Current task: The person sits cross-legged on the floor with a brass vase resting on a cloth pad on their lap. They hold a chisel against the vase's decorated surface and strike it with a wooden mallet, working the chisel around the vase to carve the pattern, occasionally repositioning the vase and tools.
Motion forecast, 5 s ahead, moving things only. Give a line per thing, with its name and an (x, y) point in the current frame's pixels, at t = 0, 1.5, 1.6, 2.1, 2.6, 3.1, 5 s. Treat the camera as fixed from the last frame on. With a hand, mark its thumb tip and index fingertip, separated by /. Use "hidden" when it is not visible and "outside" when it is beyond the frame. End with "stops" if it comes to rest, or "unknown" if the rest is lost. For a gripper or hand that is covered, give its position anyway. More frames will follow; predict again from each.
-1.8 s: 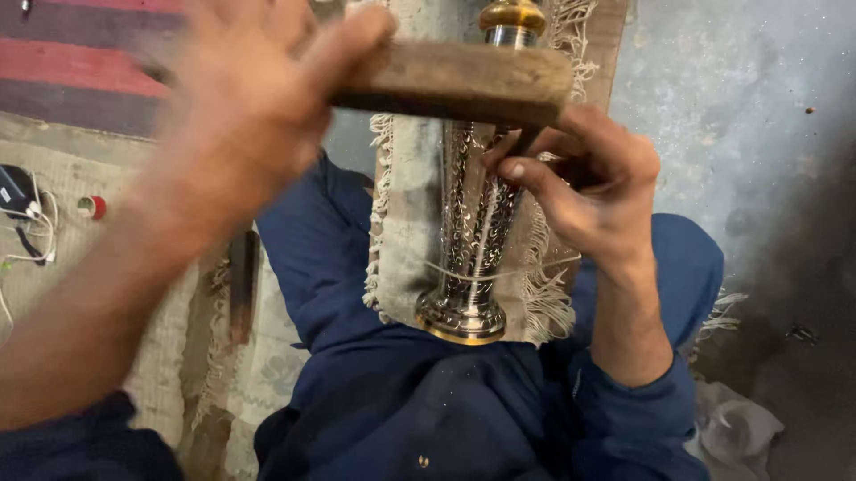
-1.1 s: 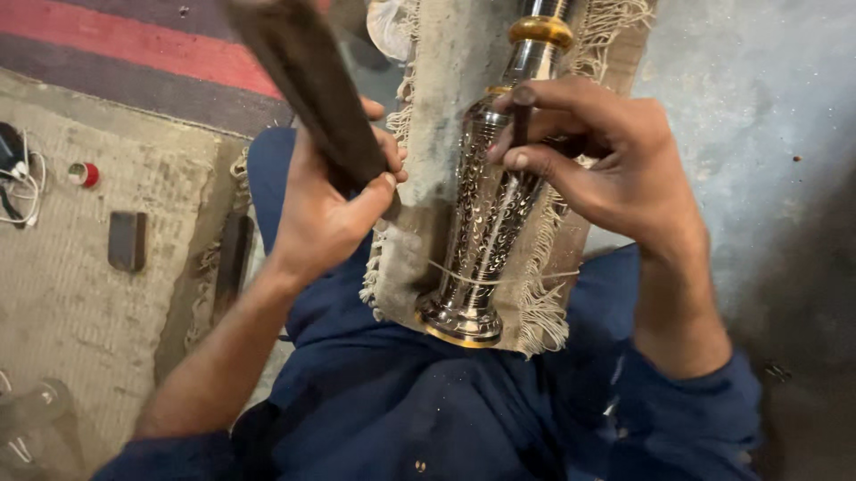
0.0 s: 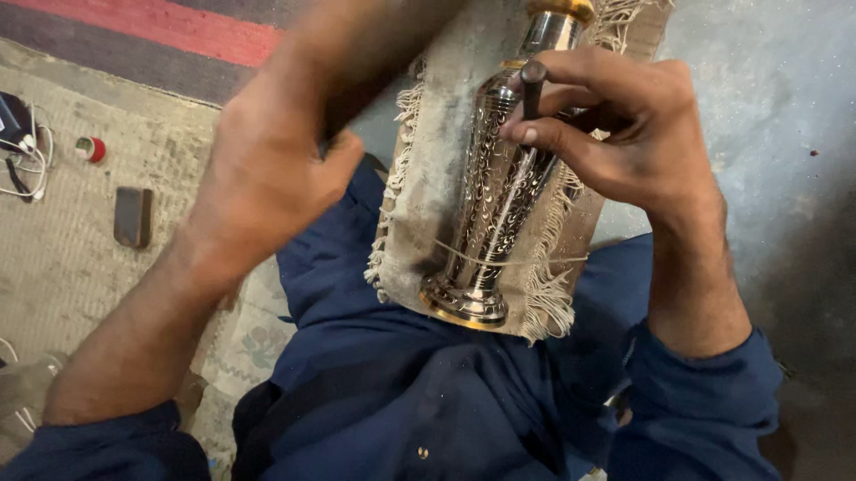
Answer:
wooden mallet stick: (381, 53) (371, 60) (377, 30) outside (293, 43) (314, 20) outside
dark metal chisel: (531, 104) (546, 99) (558, 94) (556, 104) (699, 86) (610, 89) (607, 93)
left hand: (338, 114)/(339, 20) (321, 89)/outside (348, 103)/outside (321, 65)/outside (343, 131)/(326, 55) (378, 113)/(366, 44) outside
right hand: (519, 128)/(522, 69) (540, 127)/(541, 69) (543, 120)/(551, 45) (551, 135)/(564, 76) (668, 90)/(728, 59) (584, 88)/(633, 70) (575, 86)/(637, 68)

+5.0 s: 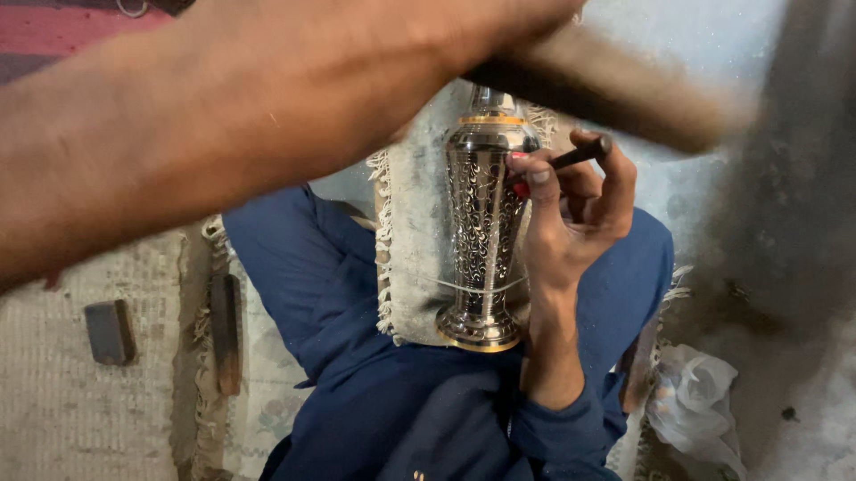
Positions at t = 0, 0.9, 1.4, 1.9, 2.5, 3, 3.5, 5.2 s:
wooden mallet stick: (548, 69) (526, 54) (539, 29) (419, 82) (320, 127) (390, 58) hidden (467, 45)
dark metal chisel: (564, 160) (567, 159) (581, 162) (572, 155) (546, 159) (537, 153) (539, 153) (546, 151)
left hand: (424, 44)/(514, 2) (451, 54)/outside (440, 35)/outside unknown
right hand: (538, 159)/(582, 139) (546, 162)/(577, 136) (557, 163)/(596, 138) (553, 164)/(584, 140) (525, 165)/(553, 136) (519, 158)/(552, 126) (521, 158)/(557, 131) (530, 156)/(563, 130)

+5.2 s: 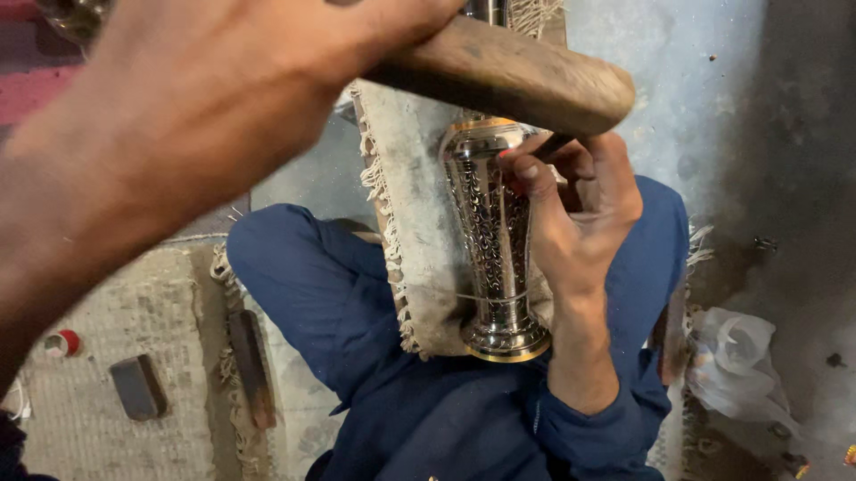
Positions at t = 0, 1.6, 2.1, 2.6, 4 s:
wooden mallet stick: (441, 60) (435, 65) (445, 101) (453, 90) (399, 84)
dark metal chisel: (543, 150) (545, 157) (542, 156) (545, 155) (570, 139)
left hand: (333, 34)/(414, 2) (309, 86)/outside (314, 89)/(375, 38) (314, 103)/(360, 64) (294, 91)/(356, 33)
right hand: (527, 157)/(558, 125) (526, 160)/(582, 131) (521, 155)/(575, 130) (522, 155)/(572, 125) (548, 141)/(583, 114)

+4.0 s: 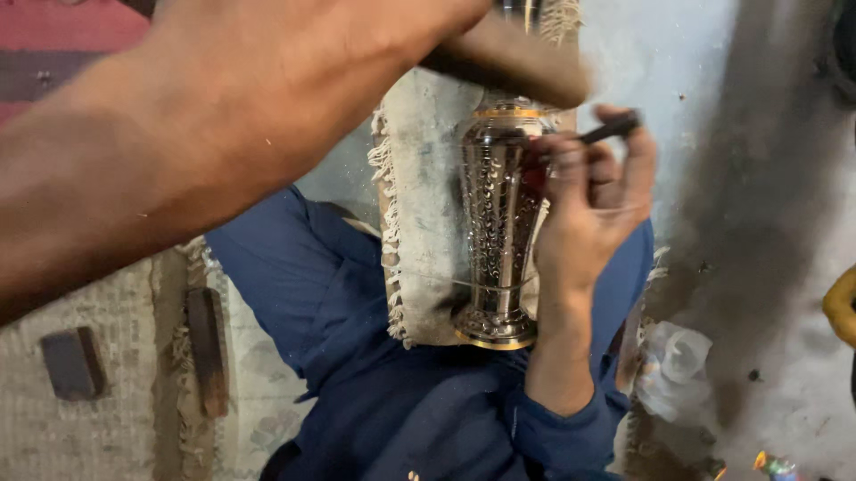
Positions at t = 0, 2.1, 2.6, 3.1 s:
wooden mallet stick: (461, 51) hidden (447, 44) (425, 57)
dark metal chisel: (588, 138) (550, 158) (550, 154) (553, 151)
right hand: (568, 136)/(602, 116) (533, 164)/(572, 158) (530, 156)/(564, 128) (533, 155)/(570, 122)

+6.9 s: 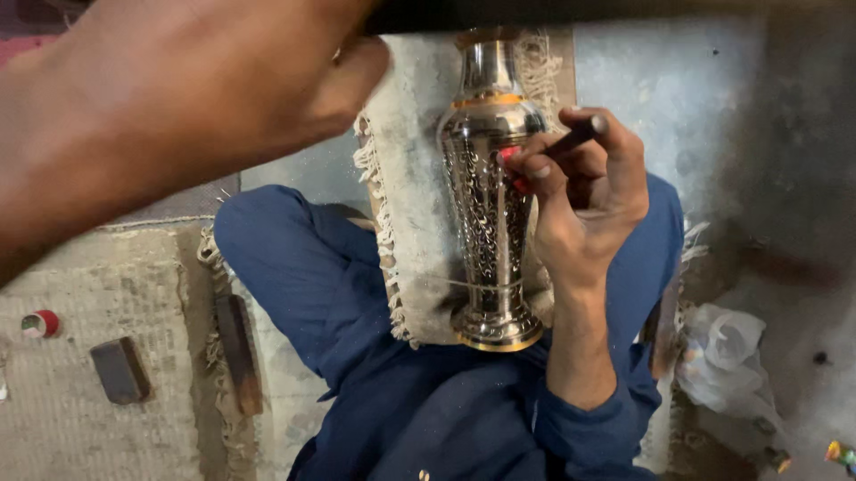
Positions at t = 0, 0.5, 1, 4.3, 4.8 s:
wooden mallet stick: (448, 13) (406, 36) (359, 62) hidden (445, 66)
dark metal chisel: (559, 147) (554, 150) (575, 144) (526, 164) (541, 162)
right hand: (539, 149)/(575, 121) (538, 152)/(569, 123) (544, 154)/(579, 124) (512, 168)/(545, 137) (520, 166)/(561, 144)

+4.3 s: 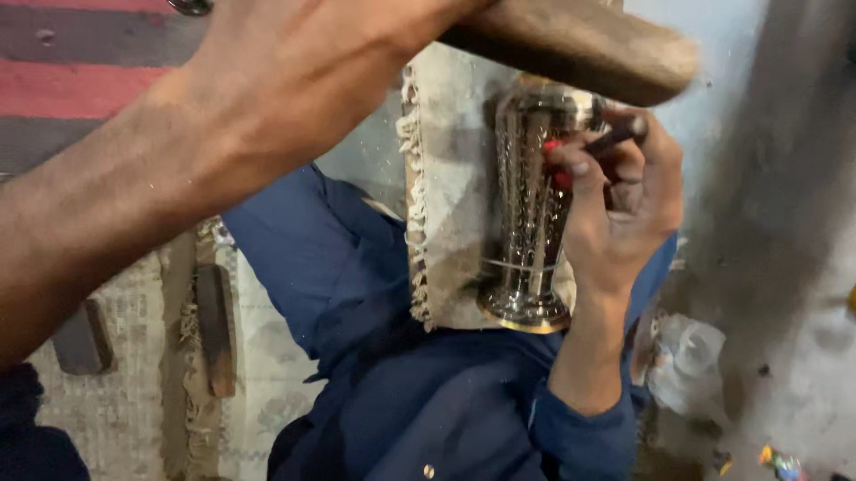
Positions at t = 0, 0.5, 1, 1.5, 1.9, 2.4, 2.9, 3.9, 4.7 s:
wooden mallet stick: hidden (582, 22) (445, 141) (380, 198) (368, 218) (368, 218) (379, 197) (507, 117) (490, 105)
dark metal chisel: (598, 144) (614, 143) (710, 137) (783, 29) (698, 112) (641, 122) (610, 124) (601, 116) (603, 115)
engraved metal vase with gold rings: (538, 154) (538, 154) (538, 154) (538, 154) (565, 153) (578, 164) stops
right hand: (581, 147)/(625, 118) (591, 145)/(640, 126) (697, 142)/(722, 123) (721, 36)/(734, 31) (692, 120)/(688, 98) (633, 136)/(644, 80) (596, 139)/(606, 86) (586, 136)/(605, 84) (590, 137)/(608, 75)

